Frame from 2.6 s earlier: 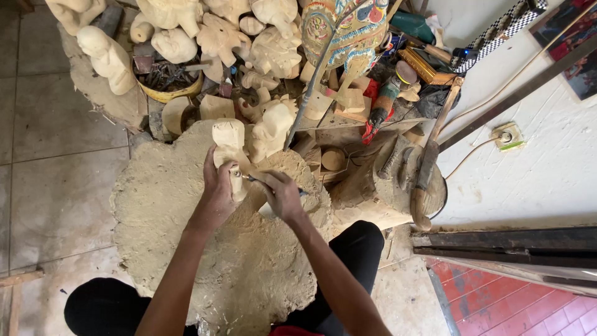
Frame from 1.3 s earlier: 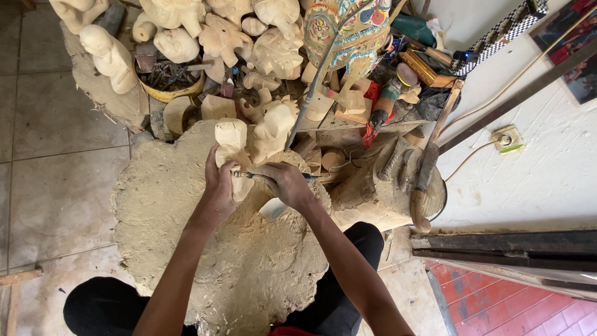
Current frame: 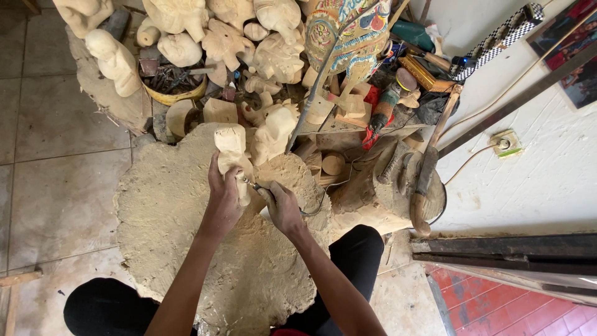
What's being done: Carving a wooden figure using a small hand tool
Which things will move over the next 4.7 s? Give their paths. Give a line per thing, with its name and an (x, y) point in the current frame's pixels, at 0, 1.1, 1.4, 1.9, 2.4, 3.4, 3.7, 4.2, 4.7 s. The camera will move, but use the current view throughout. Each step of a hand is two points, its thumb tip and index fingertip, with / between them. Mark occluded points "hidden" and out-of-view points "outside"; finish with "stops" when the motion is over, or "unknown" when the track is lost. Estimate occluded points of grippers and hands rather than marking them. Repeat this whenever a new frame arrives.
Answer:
left hand: (246, 195)/(242, 171) (244, 189)/(240, 173) (245, 189)/(241, 172) (243, 192)/(239, 169) (243, 192)/(239, 168) (244, 192)/(241, 169) (245, 190)/(241, 169) (258, 206)/(242, 168) (245, 194)/(242, 166)
right hand: (259, 191)/(262, 194) (257, 189)/(254, 187) (256, 189)/(254, 185) (256, 191)/(253, 186) (255, 187)/(255, 184) (254, 188)/(252, 185) (255, 187)/(252, 183) (260, 184)/(258, 176) (253, 187)/(251, 181)

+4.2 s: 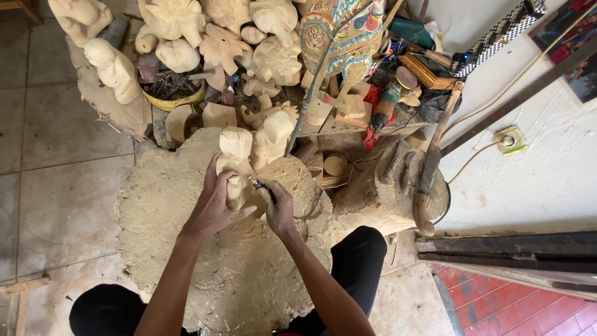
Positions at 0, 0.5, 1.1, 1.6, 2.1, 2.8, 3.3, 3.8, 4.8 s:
left hand: (257, 212)/(239, 175) (243, 200)/(239, 172) (244, 197)/(239, 171) (241, 197)/(236, 166) (242, 198)/(232, 163) (243, 195)/(226, 153) (244, 197)/(225, 154) (246, 196)/(225, 154) (253, 204)/(224, 157)

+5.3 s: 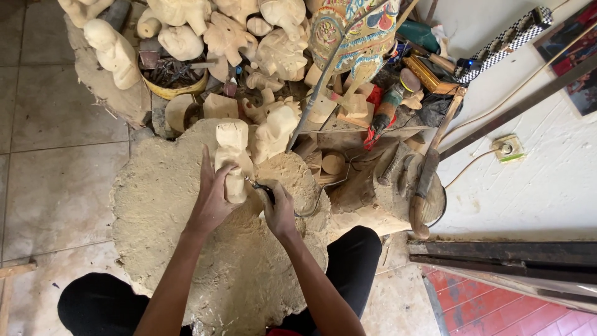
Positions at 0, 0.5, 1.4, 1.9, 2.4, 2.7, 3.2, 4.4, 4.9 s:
pale wooden figure: (233, 160) (226, 158) (223, 159) (228, 158) (213, 163) (205, 159) (226, 161) (209, 167) (214, 177)
left hand: (248, 197)/(237, 166) (231, 181)/(235, 169) (240, 201)/(232, 167) (235, 201)/(244, 159) (238, 203)/(220, 164) (227, 189)/(220, 160) (253, 189)/(244, 160) (203, 174)/(221, 159) (206, 182)/(218, 169)
right hand: (256, 189)/(257, 183) (254, 187)/(255, 183) (256, 186)/(258, 181) (258, 186)/(262, 181) (258, 186)/(262, 182) (257, 179)/(262, 175) stops

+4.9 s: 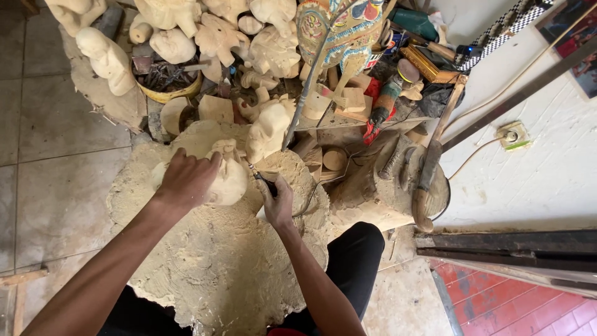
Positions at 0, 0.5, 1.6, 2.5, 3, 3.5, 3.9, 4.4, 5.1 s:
pale wooden figure: (207, 179) (217, 186) (216, 187) (217, 183) stops
rotary carving tool with flexible shaft: (268, 184) (263, 187) (260, 194) (259, 181) (259, 185) (259, 188) (258, 189) (254, 191) (257, 179)
left hand: (199, 185)/(211, 171) (209, 195)/(225, 168) (215, 191)/(224, 176) (218, 191)/(224, 174) (216, 189)/(224, 173) (223, 192)/(223, 175) (222, 192)/(220, 172) (219, 191)/(217, 174) (225, 192)/(221, 177)
right hand: (253, 179)/(256, 178) (253, 182)/(255, 177) (249, 190)/(250, 183) (247, 176)/(247, 170) (254, 183)/(252, 176) (249, 188)/(245, 182) (249, 190)/(250, 187) (244, 190)/(243, 184) (246, 174)/(246, 169)

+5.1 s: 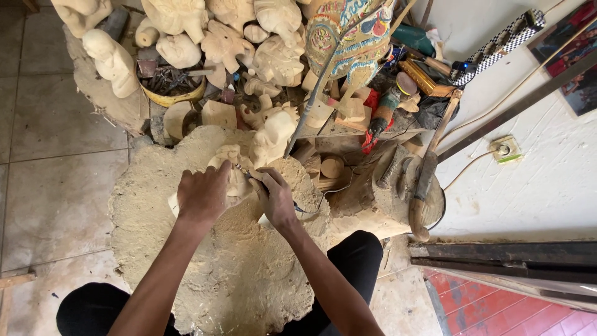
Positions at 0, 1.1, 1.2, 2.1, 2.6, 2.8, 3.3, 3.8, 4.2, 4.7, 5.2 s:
rotary carving tool with flexible shaft: (261, 185) (261, 192) (259, 186) (260, 181) (260, 182) (256, 187) (259, 198) (258, 195) (258, 193) (269, 189) (258, 189)
left hand: (228, 197)/(225, 182) (220, 187)/(223, 175) (229, 196)/(224, 177) (229, 198)/(225, 179) (230, 200)/(224, 178) (229, 200)/(223, 178) (223, 188)/(224, 175) (220, 191)/(222, 179) (216, 189)/(219, 178) (231, 201)/(207, 171) (230, 205)/(205, 172)
right hand: (250, 180)/(250, 174) (253, 190)/(252, 185) (253, 184)/(252, 179) (251, 179)/(251, 172) (250, 181)/(251, 175) (249, 185)/(248, 177) (247, 195)/(247, 188) (248, 191)/(249, 183) (249, 188)/(249, 182) (258, 188)/(263, 180) (249, 187)/(251, 181)

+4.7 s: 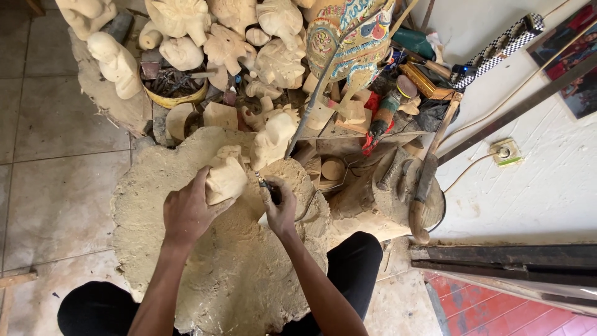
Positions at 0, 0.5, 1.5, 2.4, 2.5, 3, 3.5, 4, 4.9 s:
pale wooden figure: (220, 184) (218, 185) (222, 194) (221, 191) (222, 191) (222, 192) (225, 195) (221, 192) (221, 192)
rotary carving tool with flexible shaft: (270, 189) (259, 189) (264, 185) (258, 185) (258, 186) (256, 186) (259, 178) (254, 182) (254, 184)
left hand: (231, 200)/(208, 171) (231, 204)/(206, 172) (243, 190)/(231, 155) (226, 167)/(227, 150) (225, 166)/(226, 149) (227, 166)/(228, 148) (239, 178)/(233, 153) (239, 184)/(227, 147) (238, 184)/(227, 150)
right hand: (259, 188)/(264, 179) (249, 187)/(252, 181) (253, 184)/(257, 178) (249, 181)/(248, 175) (247, 183)/(248, 177) (249, 183)/(250, 178) (253, 174)/(252, 170) (246, 178)/(245, 174) (246, 180)/(245, 173)

